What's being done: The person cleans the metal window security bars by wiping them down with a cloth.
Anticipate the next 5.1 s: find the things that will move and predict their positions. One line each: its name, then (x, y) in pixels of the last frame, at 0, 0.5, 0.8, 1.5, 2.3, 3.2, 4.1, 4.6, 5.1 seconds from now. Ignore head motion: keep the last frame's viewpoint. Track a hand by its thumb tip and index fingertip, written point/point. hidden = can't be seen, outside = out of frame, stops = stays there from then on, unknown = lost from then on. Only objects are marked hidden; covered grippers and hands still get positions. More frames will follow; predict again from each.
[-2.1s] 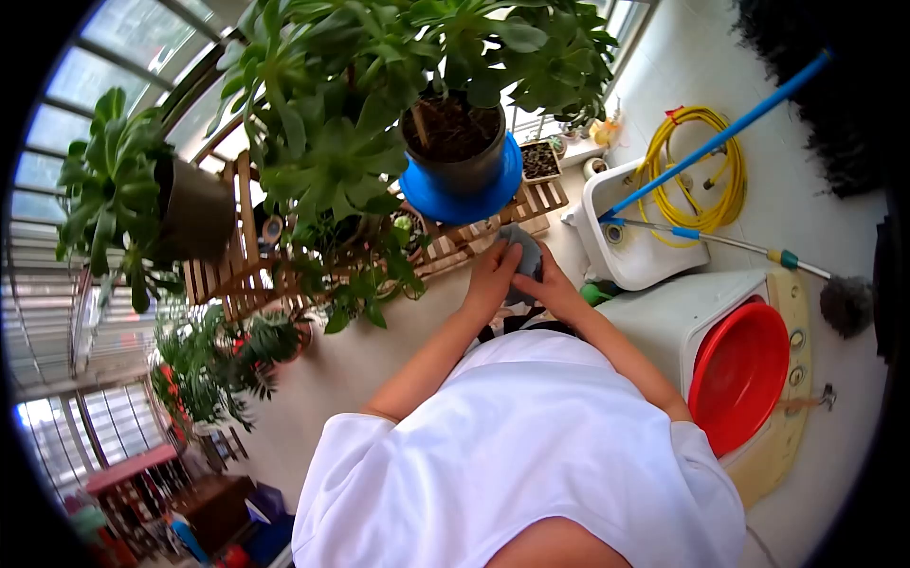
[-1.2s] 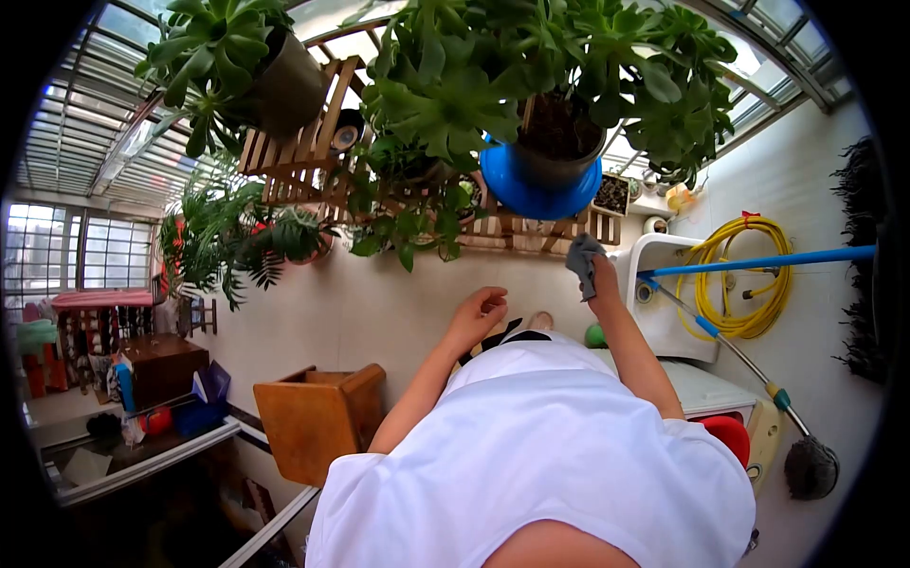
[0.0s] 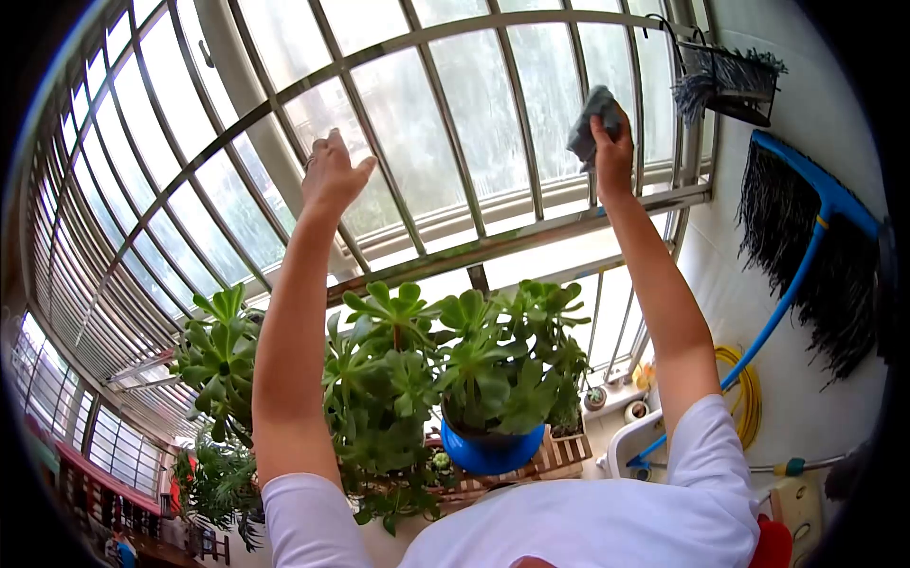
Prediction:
gray cleaning cloth: (593, 124) (496, 46) (508, 84) (579, 14) (645, 132) (588, 202) (663, 190) (679, 185) (580, 209)
left hand: (370, 158)/(331, 130) (387, 151)/(361, 146) (388, 151)/(365, 152) (388, 151)/(360, 149) (384, 150)/(364, 151) (381, 147)/(365, 154) (381, 150)/(366, 156) (368, 156)/(351, 159) (377, 153)/(355, 157)
right hand: (593, 116)/(602, 102) (484, 72)/(481, 40) (515, 113)/(500, 84) (565, 26)/(570, 2) (637, 141)/(646, 124) (591, 220)/(586, 207) (661, 201)/(672, 192) (665, 189)/(678, 183) (594, 220)/(590, 202)

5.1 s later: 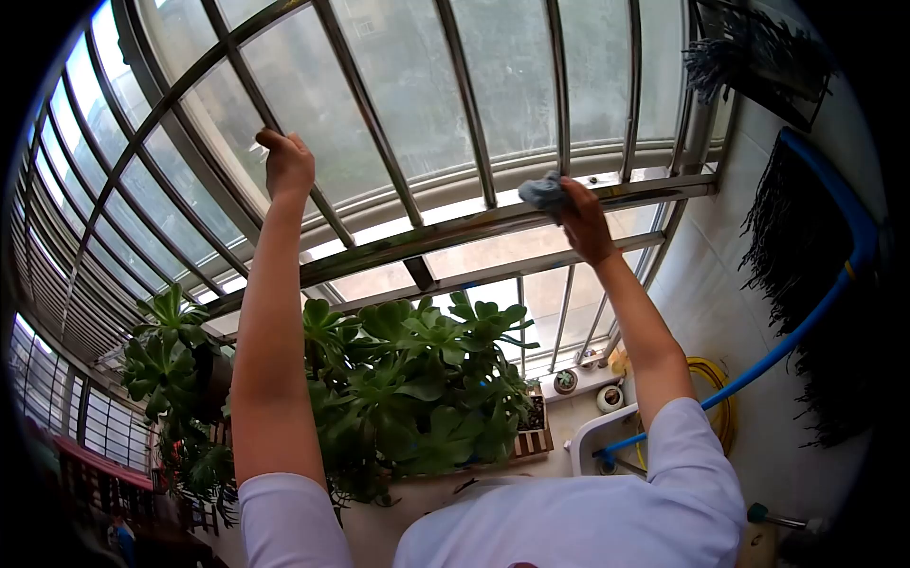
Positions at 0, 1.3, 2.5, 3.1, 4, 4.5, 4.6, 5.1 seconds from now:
gray cleaning cloth: (545, 196) (380, 221) (161, 100) (227, 82) (256, 221) (272, 273) (275, 273) (229, 289)
left hand: (292, 133)/(269, 139) (291, 163)/(268, 142) (162, 126)/(149, 105) (222, 96)/(228, 77) (238, 229)/(257, 222) (256, 286)/(265, 265) (259, 290)/(266, 267) (227, 306)/(220, 288)
right hand: (562, 211)/(558, 190) (387, 216)/(384, 221) (335, 35)/outside (347, 23)/outside (336, 30)/outside (253, 213)/(228, 225) (251, 226)/(238, 229) (273, 229)/(262, 223)

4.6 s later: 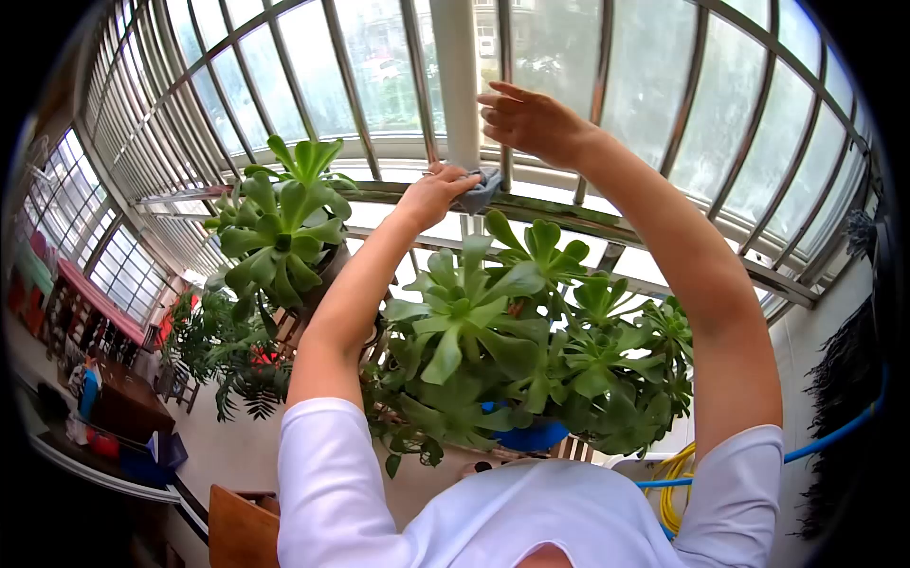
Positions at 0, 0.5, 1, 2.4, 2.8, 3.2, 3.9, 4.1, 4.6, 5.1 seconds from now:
gray cleaning cloth: (479, 189) (400, 178) (394, 193) (421, 163) (429, 161) (436, 160) (447, 158) (438, 117) (411, 128) (385, 145)
left hand: (448, 196)/(473, 178) (385, 195)/(391, 172) (399, 215)/(381, 196) (406, 140)/(407, 135) (435, 167)/(439, 159) (411, 155)/(407, 154) (446, 163)/(450, 156) (434, 125)/(442, 118) (409, 143)/(410, 140) (392, 167)/(389, 146)
right hand: (516, 131)/(495, 124) (519, 146)/(510, 134) (518, 145)/(512, 133) (519, 155)/(513, 140) stops

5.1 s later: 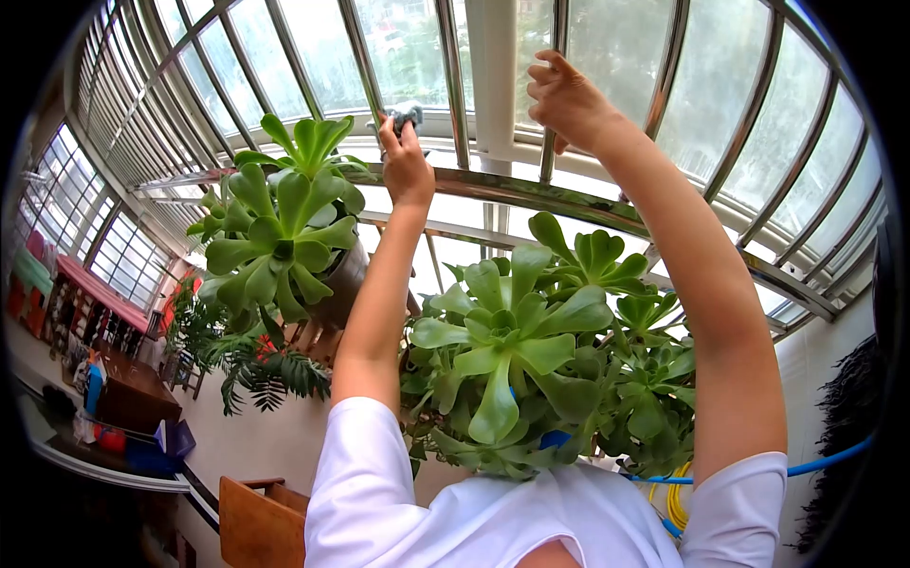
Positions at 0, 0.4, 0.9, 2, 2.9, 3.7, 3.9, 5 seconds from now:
gray cleaning cloth: (402, 122) (405, 156) (389, 203) (464, 231) (482, 174) (515, 140) (528, 152) (515, 137)
left hand: (412, 148)/(407, 123) (411, 180)/(394, 165) (405, 215)/(383, 211) (449, 233)/(448, 227) (483, 192)/(494, 180) (513, 145)/(524, 138) (515, 152)/(541, 144) (497, 116)/(500, 114)

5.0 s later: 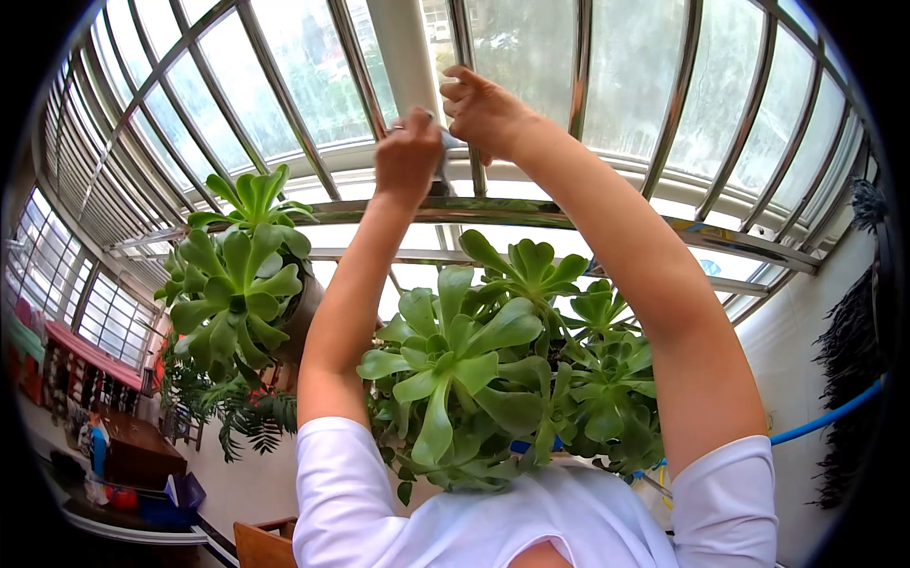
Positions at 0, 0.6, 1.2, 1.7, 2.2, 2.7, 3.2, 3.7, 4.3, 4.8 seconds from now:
gray cleaning cloth: (442, 156) (442, 169) (453, 170) (455, 173) (445, 173) (458, 176) (459, 173) stops
left hand: (421, 138)/(423, 136) (428, 163)/(444, 151) (440, 168)/(449, 164) (442, 170)/(447, 164) (431, 173)/(434, 169) (445, 164)/(444, 164) (445, 165)/(445, 164) (431, 171)/(431, 171) (444, 160)/(444, 159) (444, 170)/(444, 160)

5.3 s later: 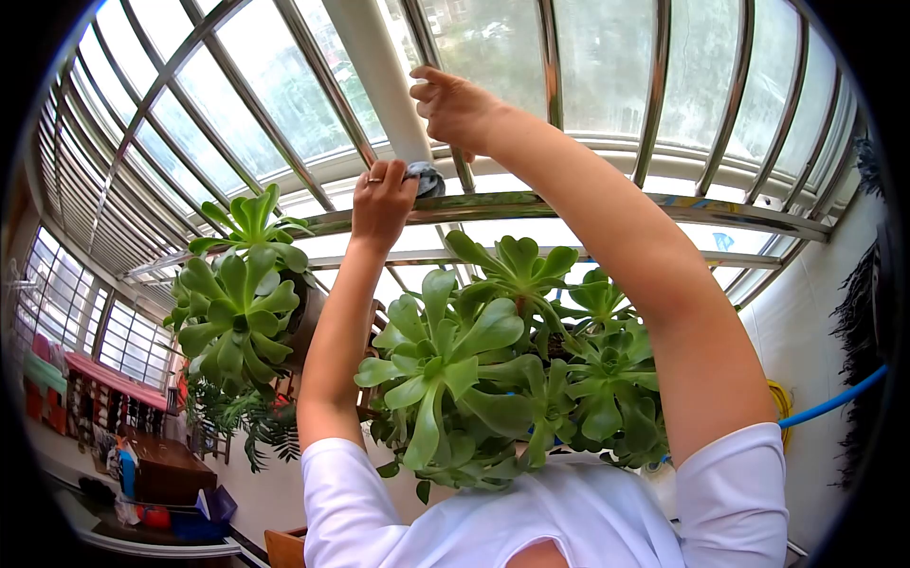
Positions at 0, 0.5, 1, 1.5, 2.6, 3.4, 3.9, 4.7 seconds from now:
gray cleaning cloth: (425, 180) (445, 174) (409, 140) (420, 160) (480, 172) (480, 167) (475, 167) (464, 167)
left hand: (407, 186)/(409, 182) (425, 157)/(427, 153) (387, 137)/(390, 128) (394, 152)/(390, 145) (439, 185)/(432, 186) (459, 200)/(436, 187) (458, 201)/(435, 189) (463, 201)/(432, 157)
right hand: (477, 145)/(463, 125) (474, 146)/(464, 129) (478, 146)/(468, 127) (471, 150)/(437, 129) (495, 155)/(483, 155) (490, 149)/(476, 151) (486, 157)/(474, 154) (486, 162)/(472, 153)

